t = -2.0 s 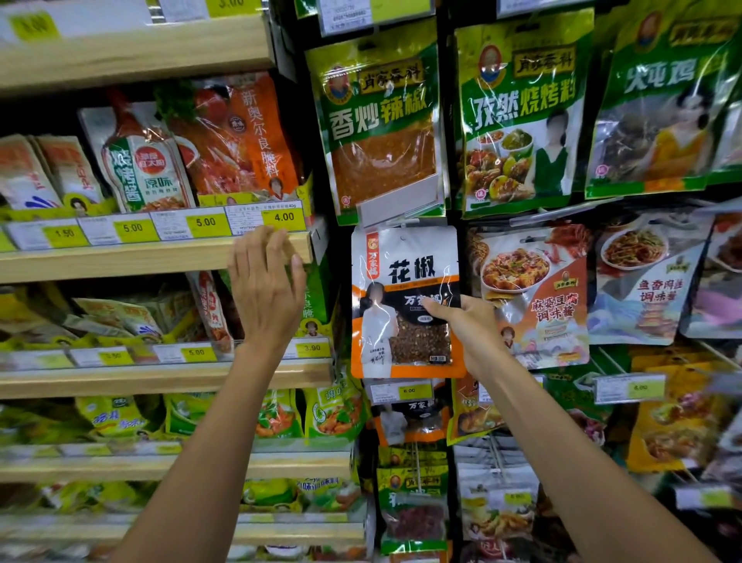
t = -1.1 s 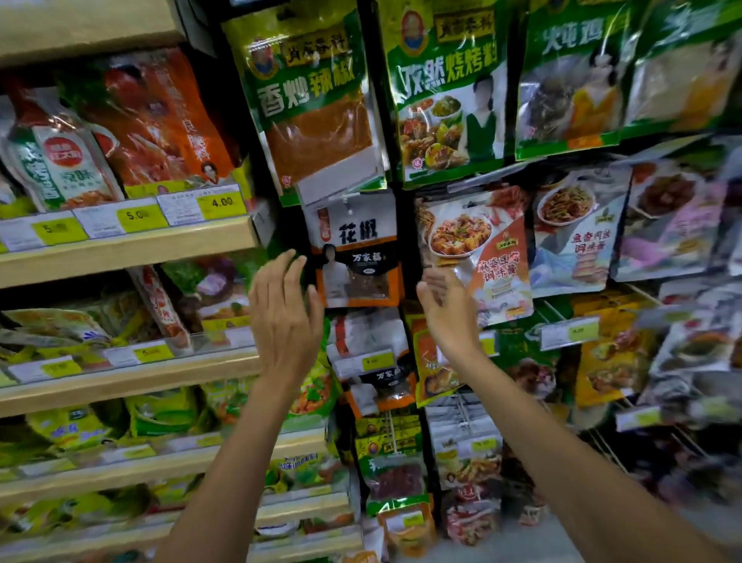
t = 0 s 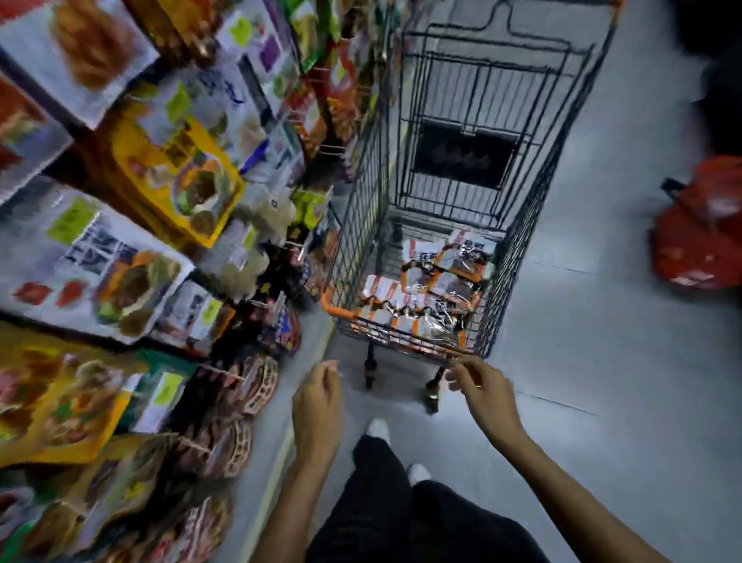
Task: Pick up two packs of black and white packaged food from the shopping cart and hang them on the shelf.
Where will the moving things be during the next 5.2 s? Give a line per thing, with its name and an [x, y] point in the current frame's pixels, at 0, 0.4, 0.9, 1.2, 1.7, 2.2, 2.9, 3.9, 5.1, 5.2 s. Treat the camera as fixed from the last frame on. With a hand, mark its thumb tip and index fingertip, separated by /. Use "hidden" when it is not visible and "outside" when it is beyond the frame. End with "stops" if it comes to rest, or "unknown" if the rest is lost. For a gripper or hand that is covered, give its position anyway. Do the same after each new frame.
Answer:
black, white and orange peppercorn pack: [442, 324] [442, 324] [442, 324] [436, 321] [430, 301] [464, 259] [464, 271] [457, 234] outside hidden
black, white and orange peppercorn pack: [419, 266] [419, 266] [419, 266] [419, 266] [419, 266] [419, 266] [420, 261] [389, 226] hidden hidden
left hand: [328, 372]/[334, 371] [334, 246]/[335, 245] [348, 234]/[342, 231] [346, 233]/[345, 232] [344, 233]/[345, 236] [403, 249]/[401, 250] [417, 273]/[399, 264] [395, 226]/[376, 230] unknown
right hand: [456, 368]/[447, 374] [454, 290]/[447, 290] [442, 318]/[461, 329] [434, 331]/[466, 328] [428, 308]/[432, 312] [460, 273]/[466, 271] [461, 283]/[468, 281] [458, 247]/[466, 248] outside unknown

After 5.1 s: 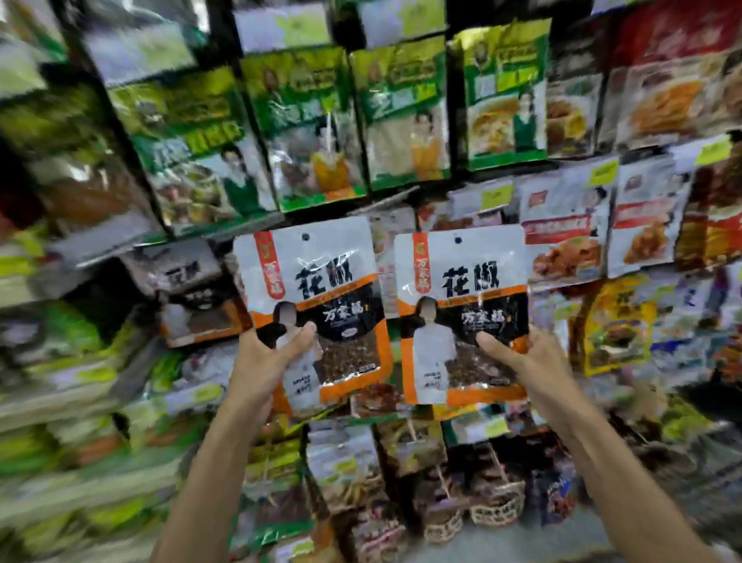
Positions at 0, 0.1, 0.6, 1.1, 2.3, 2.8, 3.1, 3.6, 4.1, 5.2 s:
black, white and orange peppercorn pack: [461, 316] [390, 316] [171, 344] [164, 318] [154, 262] [154, 262] hidden hidden hidden hidden
black, white and orange peppercorn pack: [313, 313] [227, 323] outside outside [95, 336] [154, 334] [153, 317] [162, 316] [177, 298] hidden
left hand: [318, 327]/[296, 287] [240, 336]/[221, 342] outside outside [107, 349]/[116, 340] [2, 287]/outside [6, 287]/[3, 277] [14, 288]/[3, 277] [10, 292]/outside [566, 526]/[586, 541]
right hand: [476, 335]/[501, 358] [403, 338]/[420, 350] [191, 354]/[199, 345] [166, 326]/[194, 305] [125, 326]/[135, 316] [178, 325]/[184, 319] [178, 309]/[182, 303] [184, 307]/[189, 309] [194, 290]/[217, 289] outside

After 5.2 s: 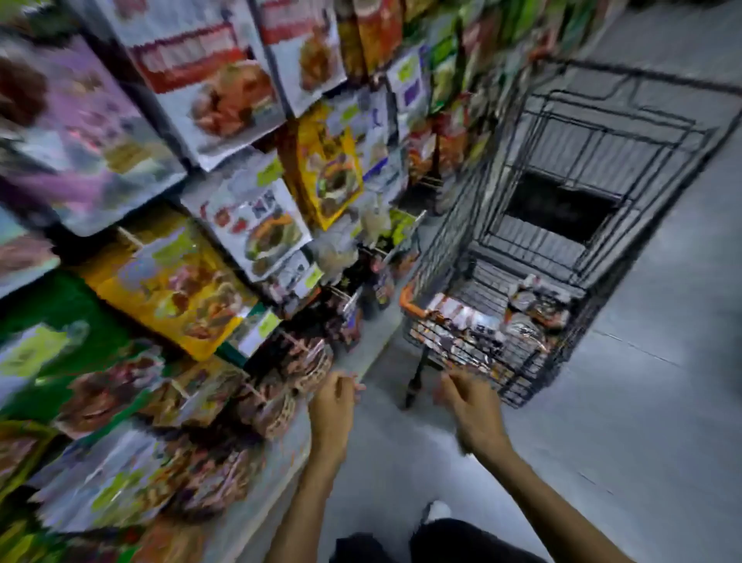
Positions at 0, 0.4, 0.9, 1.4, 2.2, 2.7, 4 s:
black, white and orange peppercorn pack: [481, 338] [481, 338] [481, 338] [479, 341] [528, 309] [531, 311] [474, 196]
black, white and orange peppercorn pack: [456, 329] [456, 329] [456, 329] [456, 329] [456, 329] [459, 329] [340, 212]
left hand: [345, 381]/[361, 383] [423, 290]/[431, 295] [430, 252]/[419, 244] [432, 257]/[428, 260] [462, 306]/[459, 300] [455, 332]/[439, 315] [337, 222]/[326, 229]
right hand: [441, 377]/[432, 391] [511, 322]/[504, 321] [495, 329]/[495, 332] [474, 345]/[507, 354] [523, 317]/[530, 316] [526, 321]/[533, 320] [477, 213]/[480, 210]

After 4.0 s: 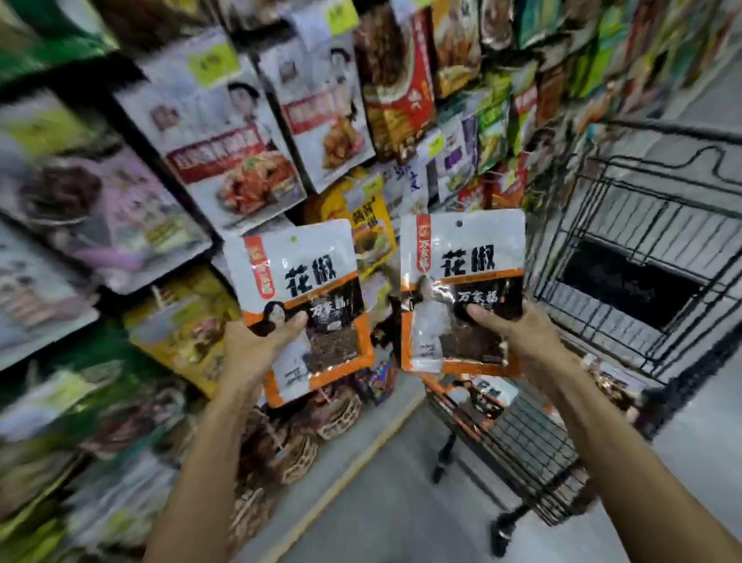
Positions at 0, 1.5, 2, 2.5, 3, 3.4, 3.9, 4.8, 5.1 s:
black, white and orange peppercorn pack: [461, 293] outside outside outside outside outside outside hidden hidden
black, white and orange peppercorn pack: [299, 311] hidden hidden hidden hidden hidden outside outside outside
right hand: [467, 309]/[472, 305] outside outside outside outside outside outside outside outside

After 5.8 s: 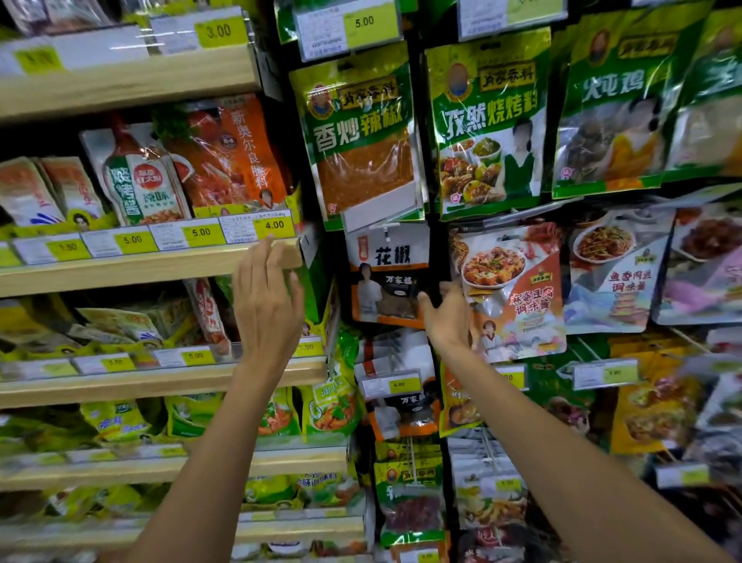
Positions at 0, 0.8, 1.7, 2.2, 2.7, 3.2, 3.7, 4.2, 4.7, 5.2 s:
left hand: [287, 269]/[276, 244] outside outside outside outside outside outside outside outside outside
right hand: [423, 292]/[440, 286] outside outside outside outside outside outside outside outside outside

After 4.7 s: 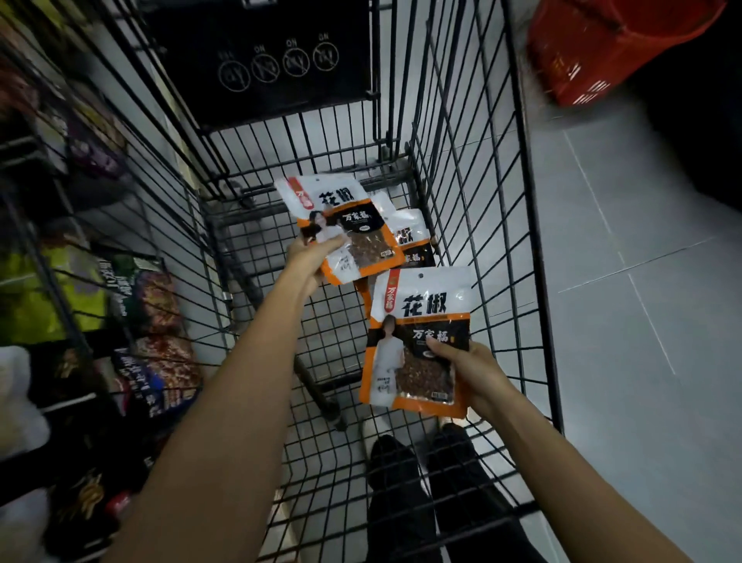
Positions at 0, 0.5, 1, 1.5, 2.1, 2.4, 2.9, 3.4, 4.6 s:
black, white and orange peppercorn pack: [417, 340] [451, 370] outside hidden hidden hidden hidden hidden hidden
black, white and orange peppercorn pack: [341, 228] [272, 297] hidden hidden hidden hidden hidden hidden hidden
left hand: [347, 243]/[335, 234] [267, 338]/[262, 324] unknown
right hand: [425, 341]/[427, 343] [455, 366]/[451, 361] outside unknown

